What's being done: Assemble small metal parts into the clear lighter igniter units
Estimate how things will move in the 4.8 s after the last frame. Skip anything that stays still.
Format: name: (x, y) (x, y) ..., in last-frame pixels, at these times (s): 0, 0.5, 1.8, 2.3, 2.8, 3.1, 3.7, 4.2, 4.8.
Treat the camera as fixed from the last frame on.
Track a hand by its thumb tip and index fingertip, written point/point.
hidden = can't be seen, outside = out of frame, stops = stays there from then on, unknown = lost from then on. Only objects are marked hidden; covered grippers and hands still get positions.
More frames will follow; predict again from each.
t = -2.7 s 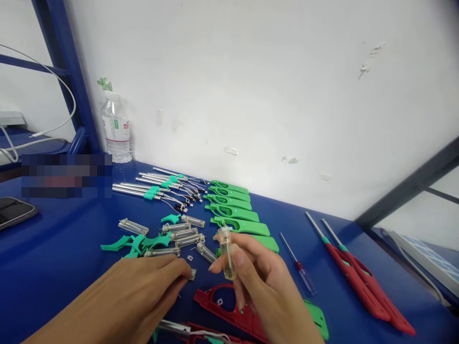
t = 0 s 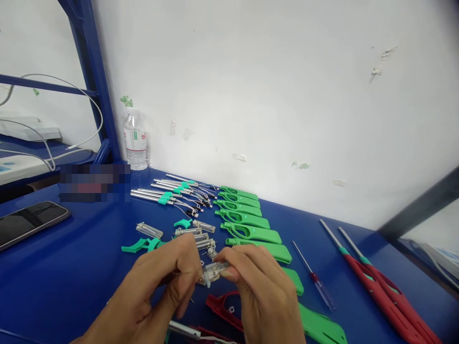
clear igniter unit: (216, 271) (239, 251) (244, 246) (243, 247) stops
clear igniter unit: (213, 254) (213, 254) (218, 278) (215, 283) (211, 282) stops
clear igniter unit: hidden (194, 276) (209, 288) (204, 295) (201, 290) stops
small metal clip: (202, 280) (223, 251) (231, 244) (230, 245) (228, 245) stops
right hand: (229, 260)/(211, 266) (251, 247)/(233, 248) (258, 242)/(237, 251) (257, 243)/(236, 252) (255, 242)/(235, 254) stops

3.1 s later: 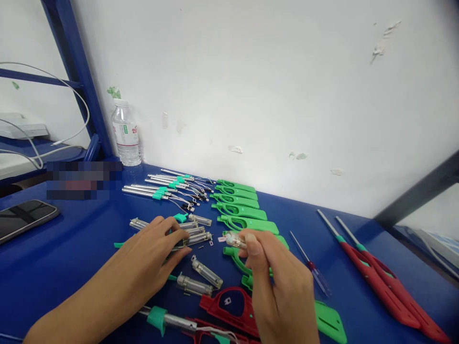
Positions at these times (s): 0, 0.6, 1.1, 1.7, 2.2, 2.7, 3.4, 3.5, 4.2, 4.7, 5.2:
clear igniter unit: (198, 238) (198, 238) (198, 238) (198, 238) (200, 248) stops
clear igniter unit: (194, 231) (194, 231) (194, 231) (194, 231) (194, 231) (194, 231) (202, 235) (204, 235) (208, 240) stops
left hand: (182, 239)/(186, 243) (182, 234)/(184, 238) (183, 241)/(191, 239) (180, 236)/(189, 245) (183, 239)/(189, 248) (185, 238)/(191, 245) (186, 230)/(187, 229) (184, 228)/(191, 228) (191, 230)/(197, 233) (184, 224)/(182, 222) (183, 212)/(190, 214)

